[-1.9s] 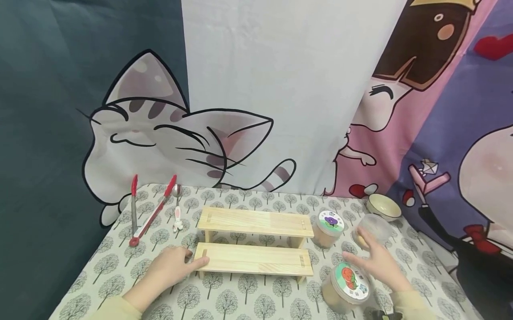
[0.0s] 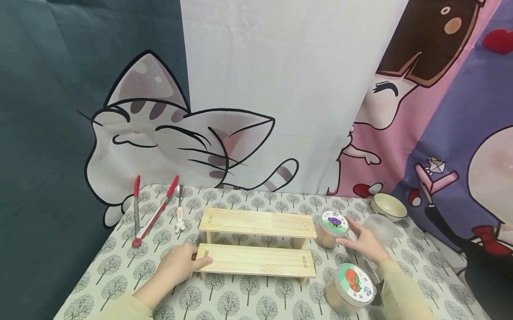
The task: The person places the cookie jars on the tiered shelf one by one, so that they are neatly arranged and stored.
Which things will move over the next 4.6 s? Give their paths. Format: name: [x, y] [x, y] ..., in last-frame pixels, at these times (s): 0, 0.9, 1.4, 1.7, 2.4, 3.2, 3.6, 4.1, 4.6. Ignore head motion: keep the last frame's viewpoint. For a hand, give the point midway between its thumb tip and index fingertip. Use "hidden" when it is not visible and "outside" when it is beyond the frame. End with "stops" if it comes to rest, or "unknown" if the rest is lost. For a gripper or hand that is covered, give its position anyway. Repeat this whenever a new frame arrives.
cookie jar with purple flower lid: [331, 229] [331, 229] [334, 229] [337, 227] [344, 225] [347, 220] [344, 220] [332, 219] [320, 217]
right hand: [343, 228] [340, 227] [344, 225] [349, 224] [356, 222] [361, 217] [358, 216] [346, 215] [330, 214]

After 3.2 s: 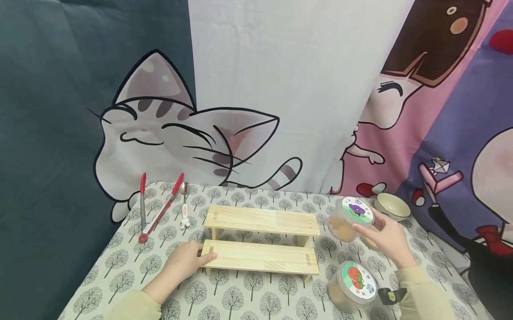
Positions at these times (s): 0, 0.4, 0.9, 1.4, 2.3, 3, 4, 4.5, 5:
cookie jar with purple flower lid: [350, 219] [347, 219] [336, 217] [323, 215] [297, 212] [280, 209] [258, 207] [249, 206] [247, 206]
right hand: [364, 216] [362, 214] [349, 213] [334, 212] [306, 208] [287, 205] [264, 201] [253, 199] [250, 200]

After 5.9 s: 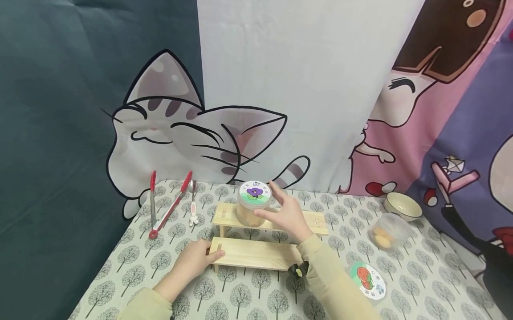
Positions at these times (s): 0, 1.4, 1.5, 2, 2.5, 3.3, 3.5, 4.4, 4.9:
right hand: [262, 196] [300, 199] [302, 201] [322, 203] [340, 205] [370, 207] [376, 209] [397, 220] [407, 226]

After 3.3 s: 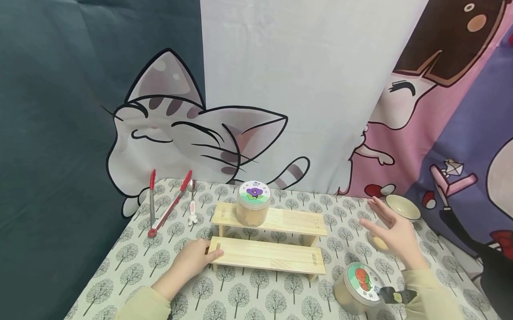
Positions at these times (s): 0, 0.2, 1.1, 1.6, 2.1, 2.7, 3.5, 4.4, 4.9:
right hand: [369, 209] [375, 211] [396, 221] [405, 228] [411, 231] [409, 229] [399, 231] [398, 231] [404, 229]

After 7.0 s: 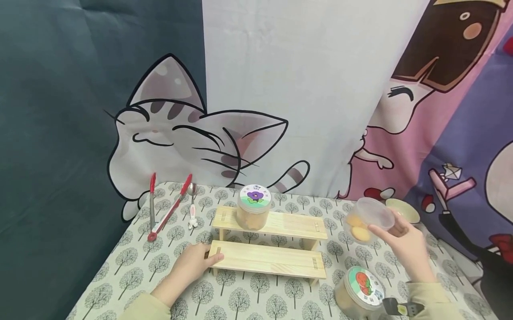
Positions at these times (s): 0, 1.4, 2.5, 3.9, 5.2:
cookie jar with plain clear lid: [370, 220] [324, 215] [299, 214] stops
right hand: [384, 216] [333, 210] [307, 208] [306, 207] [320, 219]

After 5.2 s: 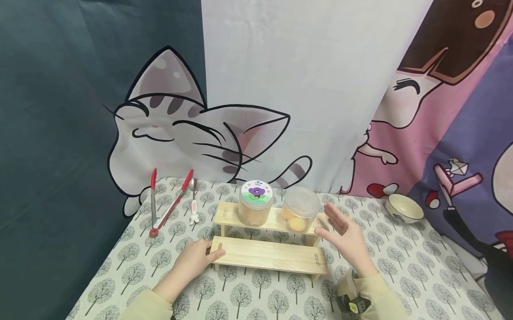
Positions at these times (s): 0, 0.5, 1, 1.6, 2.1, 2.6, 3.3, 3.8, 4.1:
right hand: [322, 216] [331, 230] [342, 240] [356, 252] [371, 261] [373, 275] stops

